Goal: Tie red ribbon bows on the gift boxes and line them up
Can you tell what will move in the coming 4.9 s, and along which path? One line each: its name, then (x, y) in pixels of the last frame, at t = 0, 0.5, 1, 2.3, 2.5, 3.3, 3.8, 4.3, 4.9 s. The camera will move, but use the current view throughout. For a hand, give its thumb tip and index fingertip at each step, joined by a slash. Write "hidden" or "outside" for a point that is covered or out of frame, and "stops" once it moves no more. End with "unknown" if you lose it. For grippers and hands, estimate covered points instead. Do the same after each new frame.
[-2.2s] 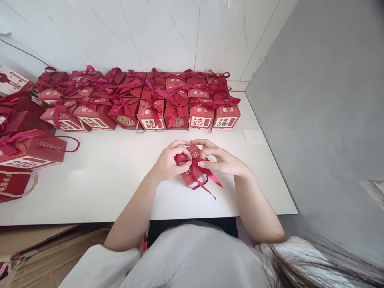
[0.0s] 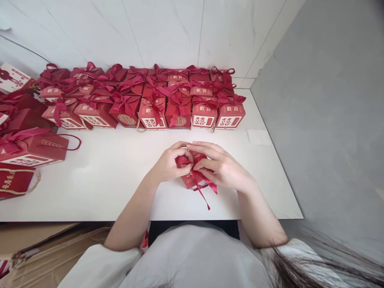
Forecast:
red gift box with ribbon bow: (196, 170) (195, 171) (197, 168) (198, 169) (204, 170) (180, 156) (183, 160) (174, 146) (186, 133)
left hand: (191, 165)/(193, 164) (192, 166)/(192, 165) (192, 165)/(191, 164) (188, 161)/(184, 164) (183, 152)/(178, 160) (153, 131)/(162, 129) (200, 164)/(181, 134) (170, 138)/(172, 137) (174, 140)/(177, 126)
right hand: (200, 169)/(194, 173) (198, 171)/(196, 178) (206, 152)/(205, 156) (207, 150)/(198, 160) (211, 144)/(208, 163) (216, 145)/(209, 122) (219, 132)/(214, 125) (209, 141)/(197, 129) (203, 144)/(204, 122)

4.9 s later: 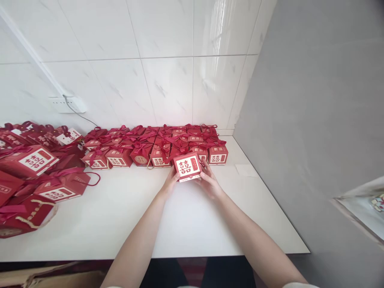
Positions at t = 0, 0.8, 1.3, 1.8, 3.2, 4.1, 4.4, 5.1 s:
red gift box with ribbon bow: (188, 167) (192, 169) (193, 170) (189, 174) (199, 170) (183, 169) (191, 180) (190, 191)
left hand: (179, 171)/(181, 163) (178, 167)/(189, 165) (179, 165)/(184, 164) (181, 164)/(186, 166) (181, 164)/(188, 164) (177, 165)/(189, 166) (175, 171)/(185, 167) (177, 185)/(184, 168)
right hand: (200, 173)/(201, 158) (199, 172)/(196, 165) (205, 167)/(202, 166) (200, 176)/(195, 162) (211, 167)/(207, 160) (199, 175)/(201, 166) (205, 171)/(199, 169) (205, 169)/(200, 168)

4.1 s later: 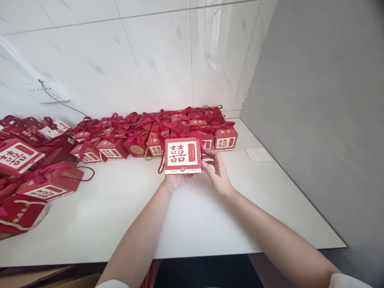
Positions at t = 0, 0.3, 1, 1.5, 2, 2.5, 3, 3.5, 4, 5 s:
red gift box with ribbon bow: (183, 156) (193, 168) (193, 182) (201, 180) (201, 181) (197, 184) (198, 184) (196, 180) stops
left hand: (175, 152)/(190, 154) (173, 160)/(185, 155) (176, 176)/(184, 155) (184, 165)/(188, 155) (195, 173)/(196, 167) (193, 170)/(191, 170) (192, 170)/(189, 183) (191, 165)/(181, 176) (189, 161)/(181, 172) (200, 170)/(185, 174)
right hand: (203, 162)/(204, 152) (209, 156)/(202, 155) (210, 154)/(203, 154) (217, 147)/(212, 155) (210, 170)/(212, 178) (205, 163)/(204, 176) (205, 163)/(197, 171) (208, 165)/(211, 174) (208, 160)/(202, 165) (203, 151)/(196, 154)

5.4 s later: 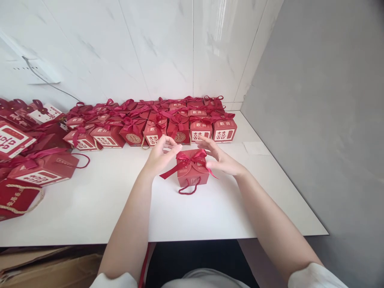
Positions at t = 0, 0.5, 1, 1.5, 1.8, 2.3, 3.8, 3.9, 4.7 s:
red gift box with ribbon bow: (193, 168) (197, 147) (196, 147) (198, 143) (200, 141) (200, 141) (192, 150) (191, 152) (192, 173)
left hand: (181, 146)/(176, 147) (183, 155)/(185, 146) (185, 151)/(187, 151) (193, 153)/(187, 164) (190, 153)/(185, 156) (192, 152)/(187, 158) (173, 142)/(171, 139) (187, 151)/(180, 138) (189, 166)/(183, 163)
right hand: (202, 165)/(197, 138) (197, 161)/(212, 126) (197, 160)/(210, 129) (198, 157)/(216, 125) (198, 156)/(220, 124) (198, 156)/(220, 124) (194, 165)/(209, 130) (192, 168)/(207, 132) (198, 159)/(195, 157)

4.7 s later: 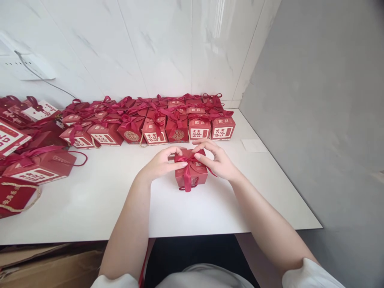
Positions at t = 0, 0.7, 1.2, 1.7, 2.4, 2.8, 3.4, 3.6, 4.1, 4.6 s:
left hand: (188, 163)/(182, 160) (188, 157)/(184, 168) (190, 157)/(182, 167) (186, 149)/(187, 156) (191, 167)/(191, 166) (191, 165)/(190, 164) (196, 161)/(192, 164) (196, 162)/(192, 166) (198, 167)/(192, 170) (168, 142)/(166, 140)
right hand: (196, 155)/(193, 154) (191, 163)/(193, 164) (191, 163)/(194, 165) (201, 148)/(199, 148) (205, 177)/(216, 179) (210, 179)/(221, 180) (200, 156)/(203, 166) (199, 155)/(194, 163) (198, 151)/(195, 159) (205, 142)/(204, 153)

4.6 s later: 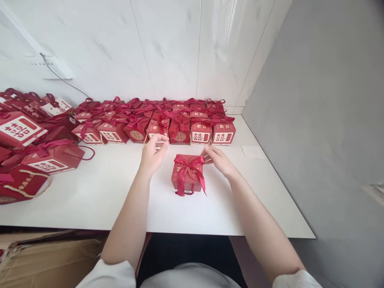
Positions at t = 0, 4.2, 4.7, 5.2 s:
right hand: (205, 145)/(203, 156) (201, 169)/(204, 170) (191, 174)/(191, 174) (190, 173)/(191, 177)

